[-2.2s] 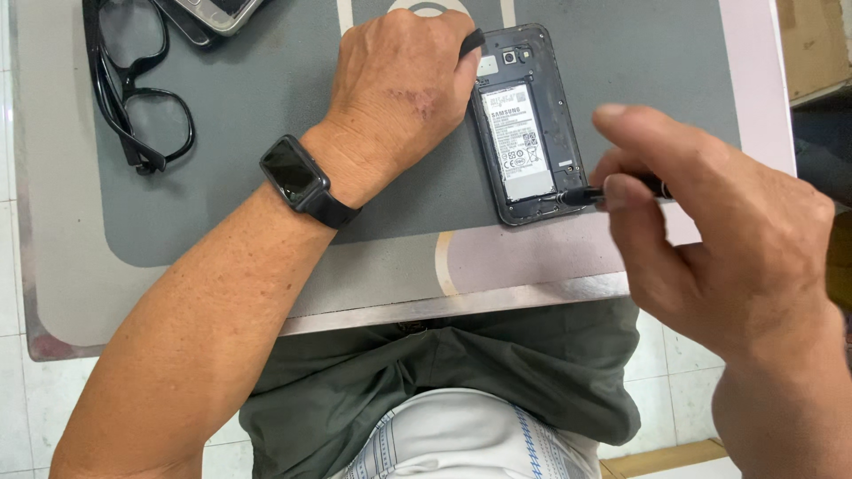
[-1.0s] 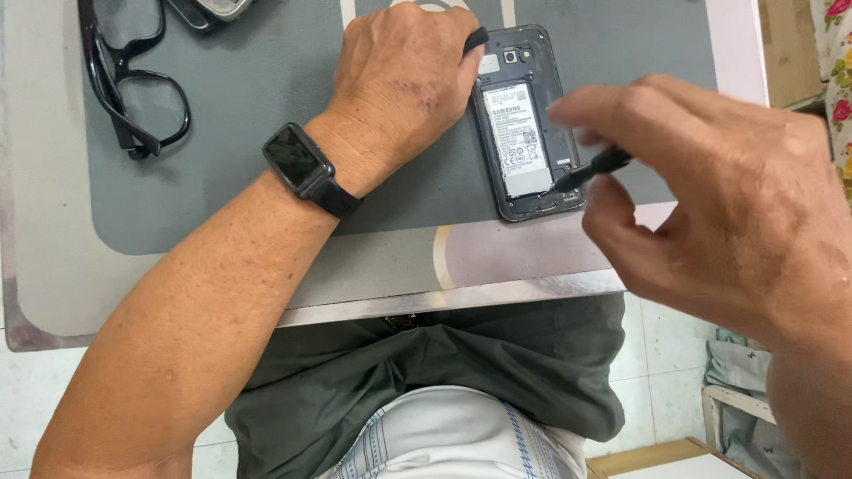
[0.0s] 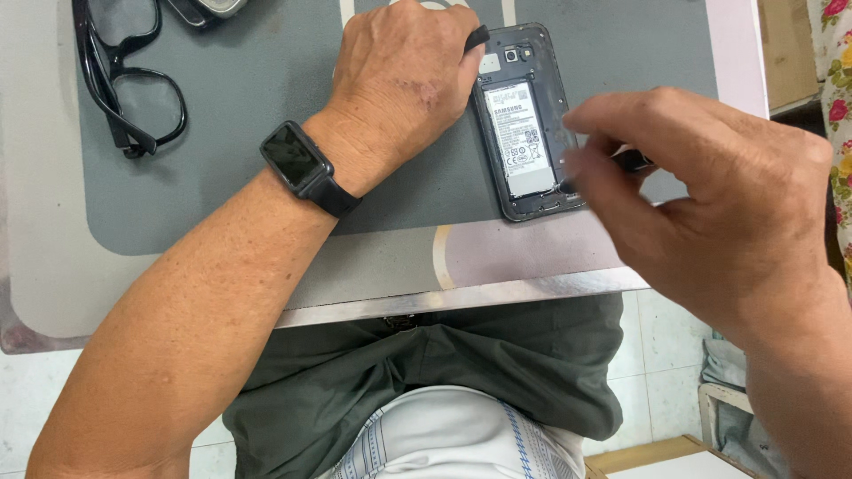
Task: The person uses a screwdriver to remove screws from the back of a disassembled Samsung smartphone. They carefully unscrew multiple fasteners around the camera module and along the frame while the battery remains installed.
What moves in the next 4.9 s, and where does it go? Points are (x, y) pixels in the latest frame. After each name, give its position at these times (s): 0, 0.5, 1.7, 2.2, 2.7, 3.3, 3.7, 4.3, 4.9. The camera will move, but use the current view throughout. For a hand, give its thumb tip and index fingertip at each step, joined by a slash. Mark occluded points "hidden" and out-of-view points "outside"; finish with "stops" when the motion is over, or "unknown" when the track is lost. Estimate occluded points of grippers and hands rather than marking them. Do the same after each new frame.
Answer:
black precision screwdriver: (626, 161) (615, 161) (636, 153) (697, 95) outside outside outside (685, 70) (709, 176)
black tweezers: (475, 37) (475, 38) (473, 39) (470, 42) outside outside outside outside (435, 18)
left hand: (482, 49)/(455, 51) (482, 51)/(454, 53) (478, 51)/(456, 50) (473, 48)/(456, 62) outside outside/(520, 1) outside outside/(386, 23) (438, 30)/(442, 21)
right hand: (593, 133)/(578, 133) (628, 179)/(579, 120) (640, 161)/(598, 108) (692, 86)/(699, 8) outside outside outside unknown

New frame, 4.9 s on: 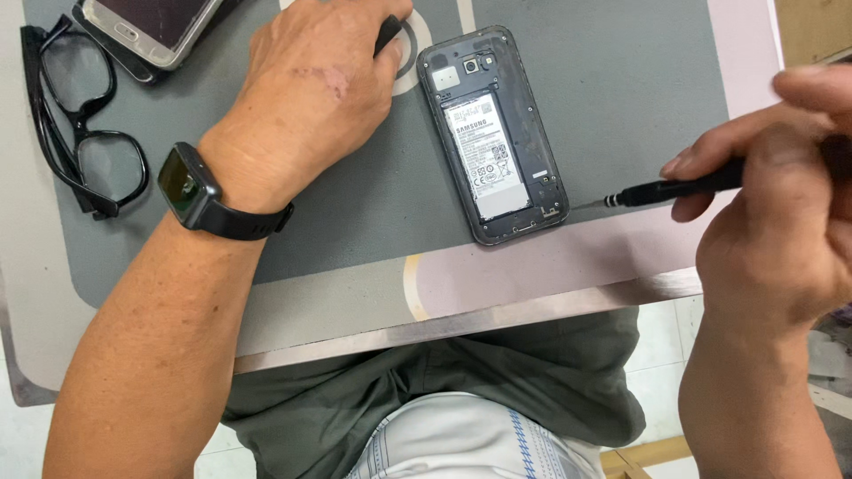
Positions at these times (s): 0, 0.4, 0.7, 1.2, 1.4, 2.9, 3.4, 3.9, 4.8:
black precision screwdriver: (699, 184) (685, 184) (625, 208) (634, 122) (655, 50) (552, 9) outside outside outside
black tweezers: (387, 33) (389, 32) (394, 28) (401, 41) (401, 49) (407, 66) stops
left hand: (391, 47)/(397, 35) (391, 46)/(392, 33) (401, 39)/(380, 35) (403, 48)/(390, 76) (402, 52)/(408, 64) (416, 68)/(420, 64) (409, 68)/(425, 55) (412, 70)/(429, 52) (411, 66)/(422, 63)
right hand: (789, 127)/(781, 81) (766, 135)/(755, 94) (690, 166)/(680, 143) (763, 44)/(712, 48) outside/(687, 12) outside outside/(567, 1) outside outside

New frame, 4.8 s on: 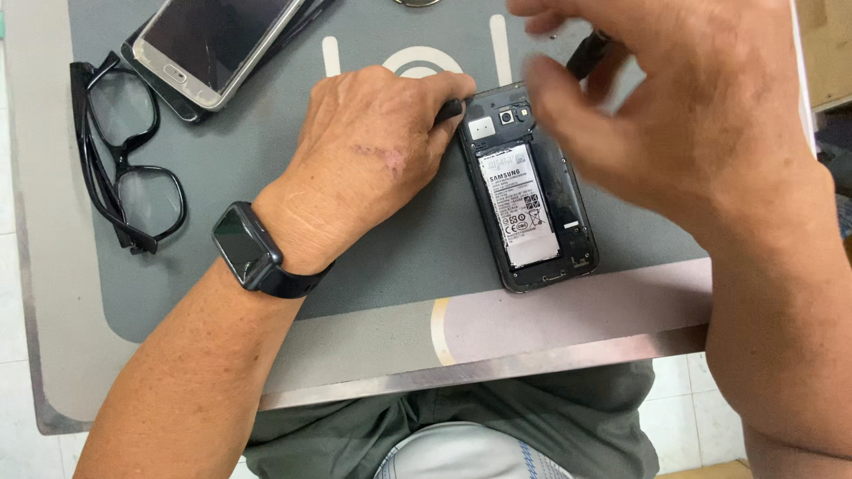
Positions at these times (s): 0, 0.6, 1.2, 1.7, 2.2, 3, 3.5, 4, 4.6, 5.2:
black precision screwdriver: (586, 56) (594, 53) (602, 50) (612, 44) stops
black tweezers: (449, 112) (446, 112) outside (415, 26) (428, 33) stops
left hand: (449, 114)/(459, 110) (451, 115)/(454, 116) outside/(402, 85) (460, 6)/(402, 85) (471, 19)/(428, 96) (472, 16)/(436, 92) (474, 18)/(441, 94) (472, 18)/(443, 91) (473, 18)/(452, 92) (473, 15)/(461, 82)

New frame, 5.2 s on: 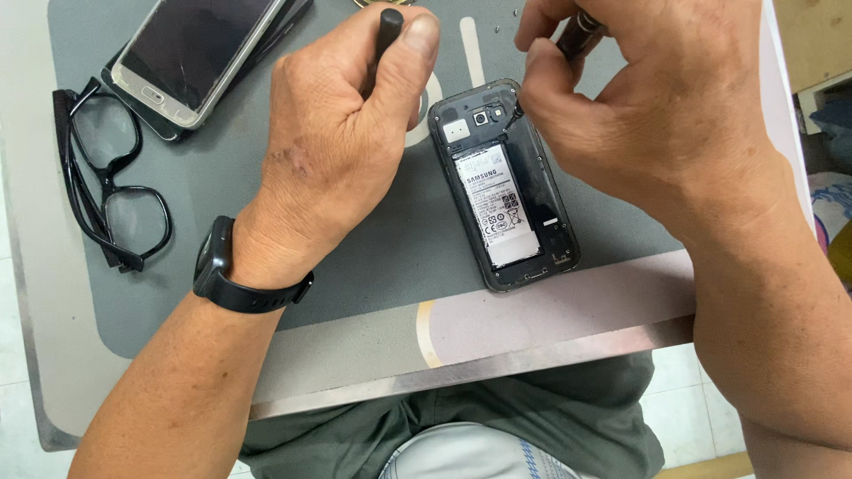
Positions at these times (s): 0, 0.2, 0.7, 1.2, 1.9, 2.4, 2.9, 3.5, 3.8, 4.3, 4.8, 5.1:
black tweezers: (383, 43) (382, 43) (382, 45) (383, 44) (386, 46) (389, 49) (389, 50) (394, 58) (426, 79) (442, 86) (447, 93) (451, 96)
left hand: (421, 24)/(422, 89) (424, 22)/(420, 86) (424, 25)/(424, 86) (424, 24)/(424, 89) (426, 28)/(419, 93) (431, 27)/(409, 103) (430, 27)/(421, 95) (403, 11)/(443, 42) (451, 49)/(460, 92) (480, 77)/(488, 96) (490, 87)/(496, 103) (494, 92)/(501, 105)

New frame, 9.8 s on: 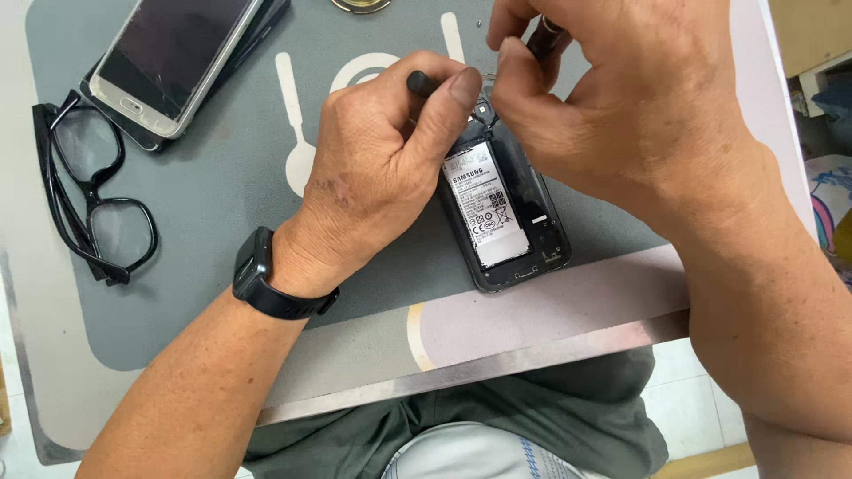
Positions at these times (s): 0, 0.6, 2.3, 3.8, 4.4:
black precision screwdriver: (541, 41) (540, 42) (560, 24) (544, 40) (542, 38)
left hand: (469, 78)/(470, 107) (471, 79)/(474, 110) (486, 93)/(479, 114) (480, 93)/(477, 110) (480, 96)/(476, 107)
right hand: (540, 49)/(510, 50) (544, 49)/(509, 44) (555, 35)/(527, 37) (542, 48)/(526, 61) (540, 51)/(527, 60)

